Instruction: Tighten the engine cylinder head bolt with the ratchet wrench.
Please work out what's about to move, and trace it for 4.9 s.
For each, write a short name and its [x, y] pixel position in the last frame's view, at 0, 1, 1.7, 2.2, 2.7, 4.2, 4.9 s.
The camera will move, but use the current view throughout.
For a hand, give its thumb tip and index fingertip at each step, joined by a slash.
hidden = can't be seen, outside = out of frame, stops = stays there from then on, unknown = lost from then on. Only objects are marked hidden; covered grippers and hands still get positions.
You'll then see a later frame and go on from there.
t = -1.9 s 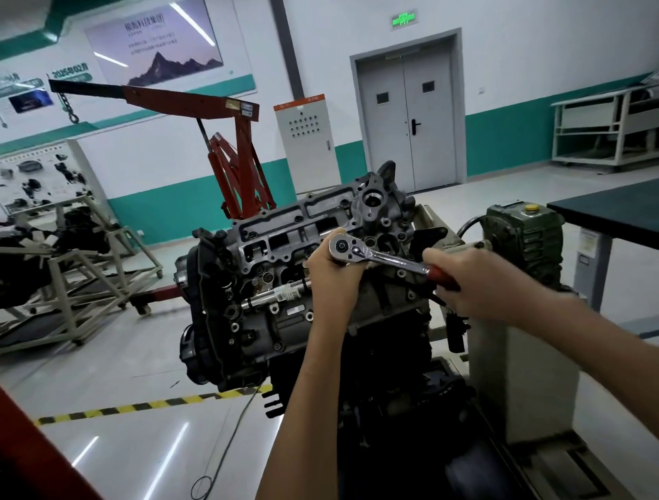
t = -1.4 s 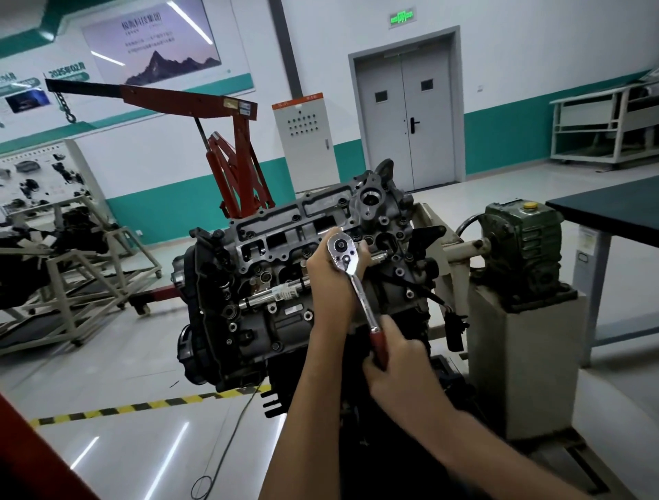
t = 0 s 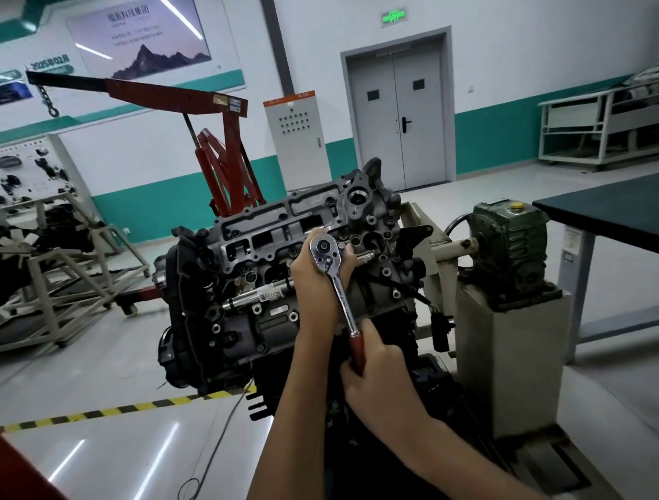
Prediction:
chrome ratchet wrench with red handle: [341, 297] [377, 261] [379, 258] [352, 291] [357, 291] [335, 297] [347, 297]
right hand: [343, 362]/[342, 340] [424, 281]/[414, 269] [421, 281]/[411, 270] [369, 347]/[364, 325] [356, 352]/[357, 335] [327, 366]/[327, 343] [343, 360]/[345, 341]

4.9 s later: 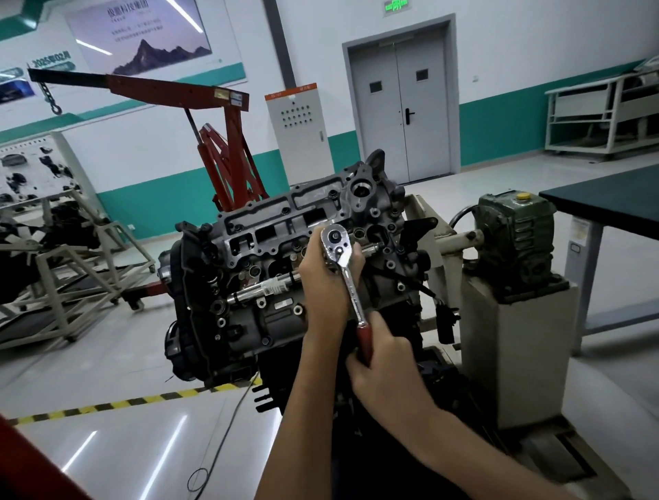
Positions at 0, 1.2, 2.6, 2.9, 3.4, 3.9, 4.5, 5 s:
chrome ratchet wrench with red handle: [352, 290] [381, 251] [381, 250] [346, 286] [373, 266] [384, 249] [370, 273] [356, 287]
right hand: [348, 353]/[351, 334] [427, 275]/[419, 267] [427, 277]/[418, 267] [356, 351]/[355, 328] [404, 309]/[400, 296] [430, 267]/[422, 259] [403, 318]/[396, 304] [354, 354]/[355, 336]

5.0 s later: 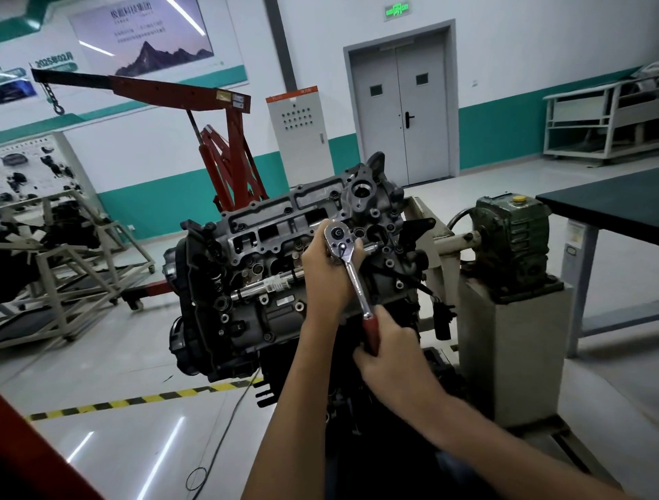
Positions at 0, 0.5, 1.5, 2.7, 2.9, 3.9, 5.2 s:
chrome ratchet wrench with red handle: [356, 283] [376, 249] [353, 285] [381, 251] [360, 280] [370, 269] [348, 285]
left hand: [356, 241]/[344, 247] [349, 247]/[338, 249] [364, 231]/[349, 241] [356, 235]/[338, 255] [360, 226]/[345, 246] [351, 233]/[338, 254] [348, 216]/[343, 241]
right hand: [354, 347]/[355, 330] [424, 269]/[417, 259] [346, 350]/[341, 336] [427, 275]/[418, 268] [369, 340]/[367, 330] [400, 312]/[397, 306] [347, 347]/[344, 338]

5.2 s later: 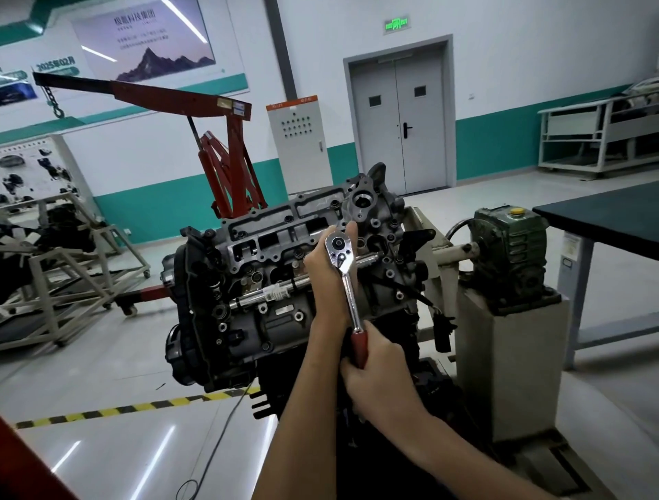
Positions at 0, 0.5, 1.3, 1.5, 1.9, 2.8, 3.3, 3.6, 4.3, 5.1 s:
chrome ratchet wrench with red handle: [349, 296] [376, 272] [363, 284] [351, 295] [378, 261] [369, 285] [381, 255] [359, 293] [357, 294] [345, 297]
left hand: [350, 227]/[344, 251] [349, 234]/[342, 260] [351, 232]/[349, 254] [352, 234]/[340, 256] [351, 241]/[341, 261] [362, 239]/[347, 257] [352, 254]/[336, 267] [363, 240]/[346, 256] [362, 251]/[347, 252] [353, 233]/[340, 254]
right hand: [347, 359]/[345, 350] [412, 311]/[408, 303] [382, 344]/[383, 335] [354, 355]/[355, 346] [424, 288]/[416, 280] [384, 338]/[387, 330] [428, 269]/[420, 261] [358, 353]/[357, 339] [356, 356]/[356, 336] [342, 360]/[340, 344]

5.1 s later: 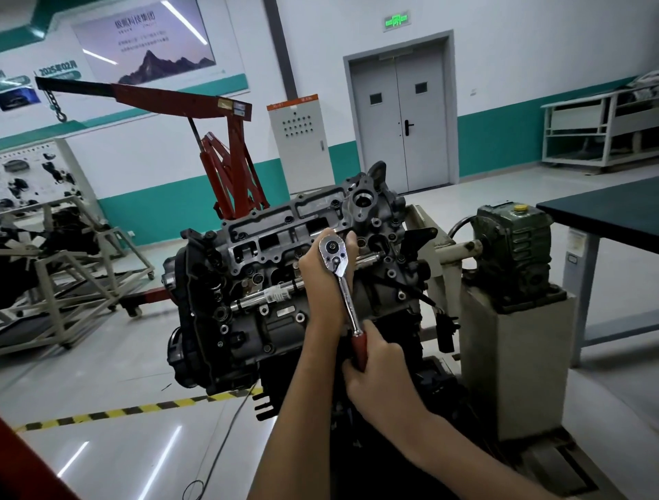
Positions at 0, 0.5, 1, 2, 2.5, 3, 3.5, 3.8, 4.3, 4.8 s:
chrome ratchet wrench with red handle: [346, 298] [371, 278] [384, 260] [370, 288] [381, 257] [365, 285] [361, 293] [375, 275] [345, 298] [377, 277]
left hand: [353, 233]/[340, 255] [356, 247]/[344, 261] [354, 250]/[341, 264] [360, 248]/[350, 256] [350, 250]/[335, 267] [352, 238]/[338, 261] [361, 242]/[344, 258] [352, 235]/[338, 263] [356, 238]/[341, 257] [356, 237]/[344, 257]
right hand: [344, 362]/[342, 345] [395, 329]/[393, 314] [430, 284]/[417, 272] [387, 343]/[384, 331] [428, 278]/[418, 273] [390, 339]/[383, 325] [362, 353]/[363, 337] [412, 315]/[401, 303] [345, 363]/[342, 345] [406, 320]/[403, 308]

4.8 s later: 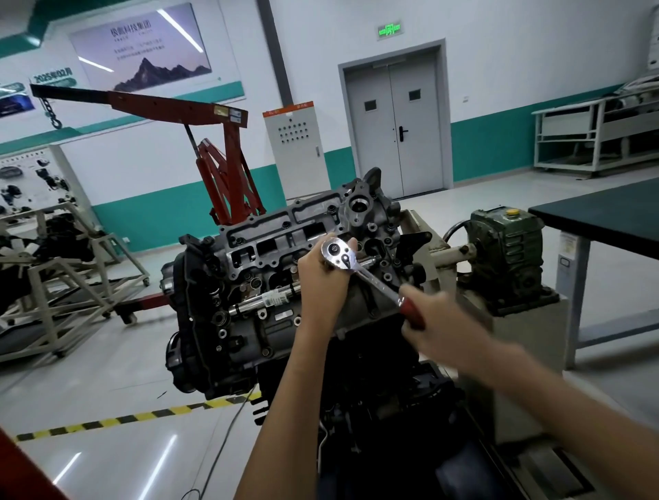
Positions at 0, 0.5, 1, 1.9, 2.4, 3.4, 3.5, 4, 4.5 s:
chrome ratchet wrench with red handle: [373, 280] [372, 273] [345, 302] [380, 270] [352, 298] [376, 261] [373, 274] [379, 267] [344, 300]
right hand: [402, 322]/[399, 310] [414, 298]/[407, 290] [348, 364]/[346, 346] [420, 294]/[409, 286] [367, 355]/[362, 340] [422, 277]/[413, 271] [408, 313]/[401, 302] [423, 297]/[411, 286] [359, 359]/[358, 343]

